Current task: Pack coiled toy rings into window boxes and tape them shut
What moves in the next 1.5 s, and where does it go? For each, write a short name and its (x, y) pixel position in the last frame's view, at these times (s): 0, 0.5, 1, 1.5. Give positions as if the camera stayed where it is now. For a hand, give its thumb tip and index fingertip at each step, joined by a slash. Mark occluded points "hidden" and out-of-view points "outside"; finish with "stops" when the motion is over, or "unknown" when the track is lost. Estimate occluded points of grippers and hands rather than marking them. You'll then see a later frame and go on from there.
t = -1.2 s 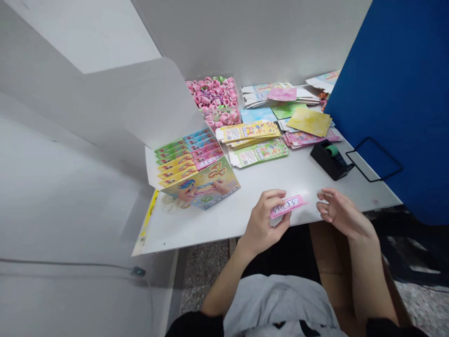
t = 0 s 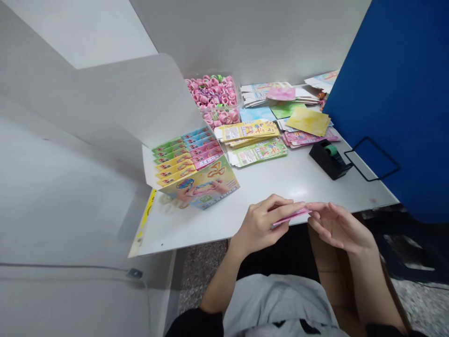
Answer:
right hand: (328, 204)/(307, 206) (324, 203)/(306, 205) (320, 196)/(312, 185) (300, 210)/(286, 195)

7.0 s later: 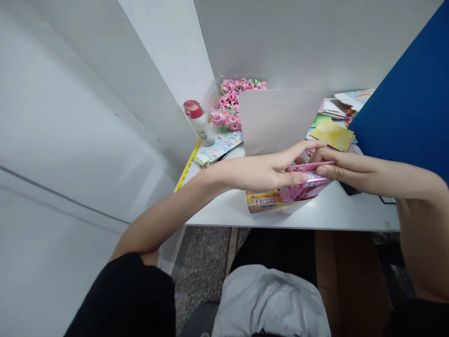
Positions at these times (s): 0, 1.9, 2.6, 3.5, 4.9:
small pink window box: (307, 175) (303, 184) (295, 177) hidden hidden
colorful display carton with lid: (284, 187) (284, 187) (284, 187) (295, 178) (292, 178)
left hand: (325, 182)/(335, 145) (312, 194)/(316, 158) (289, 183)/(303, 165) (277, 164)/(267, 159) (278, 182)/(270, 155)
right hand: (312, 169)/(303, 177) (308, 184)/(294, 186) (303, 180)/(300, 178) (316, 165)/(322, 141) (329, 177)/(318, 170)

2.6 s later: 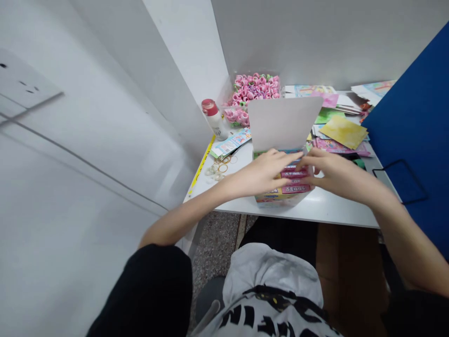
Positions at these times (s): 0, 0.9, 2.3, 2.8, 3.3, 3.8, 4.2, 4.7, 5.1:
colorful display carton with lid: (282, 182) (296, 174) (294, 174) (293, 175) (294, 175) (293, 172) (289, 165) (284, 168) (284, 168)
left hand: (289, 178)/(302, 163) (280, 161)/(272, 156) (280, 176)/(274, 153) (283, 191)/(280, 171) (277, 185)/(284, 176) (298, 190)/(301, 179) (289, 179)/(299, 168) (350, 204)/(354, 188) (355, 193)/(360, 180)
right hand: (301, 176)/(299, 174) (315, 164)/(322, 141) (325, 175)/(316, 168) (313, 187)/(310, 176) (313, 187)/(311, 178) (315, 189)/(309, 178) (376, 179)/(373, 180) (363, 173)/(368, 179) (369, 174)/(374, 182)

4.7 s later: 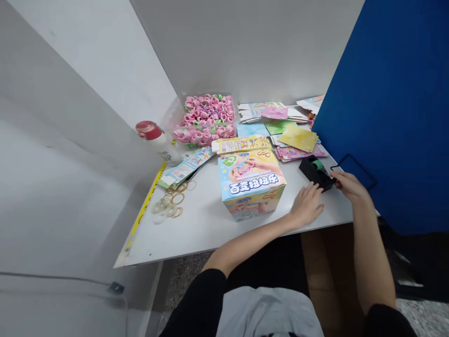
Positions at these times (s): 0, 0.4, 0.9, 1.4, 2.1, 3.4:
left hand: (323, 205)/(322, 189) (324, 194)/(324, 179) (322, 191)/(326, 177) (319, 190)/(329, 177) (315, 210)/(311, 216) (256, 182)/(255, 172)
right hand: (325, 172)/(331, 177) (330, 172)/(336, 179) (335, 178)/(339, 186) (325, 180)/(335, 187) (314, 215)/(315, 223) (255, 192)/(272, 206)

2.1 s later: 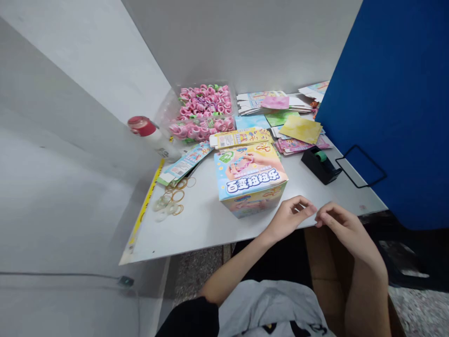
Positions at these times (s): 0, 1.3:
left hand: (319, 208)/(315, 214) (255, 181)/(254, 170)
right hand: (318, 213)/(319, 221) (254, 192)/(273, 204)

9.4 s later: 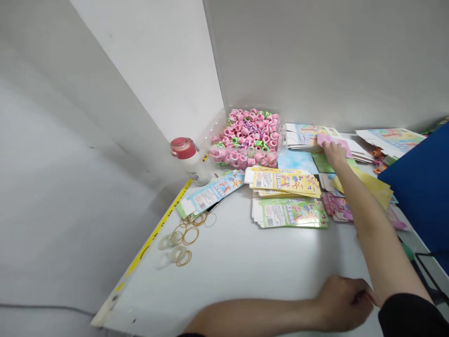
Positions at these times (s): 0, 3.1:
flat unfolded display carton: (310, 133) (373, 249)

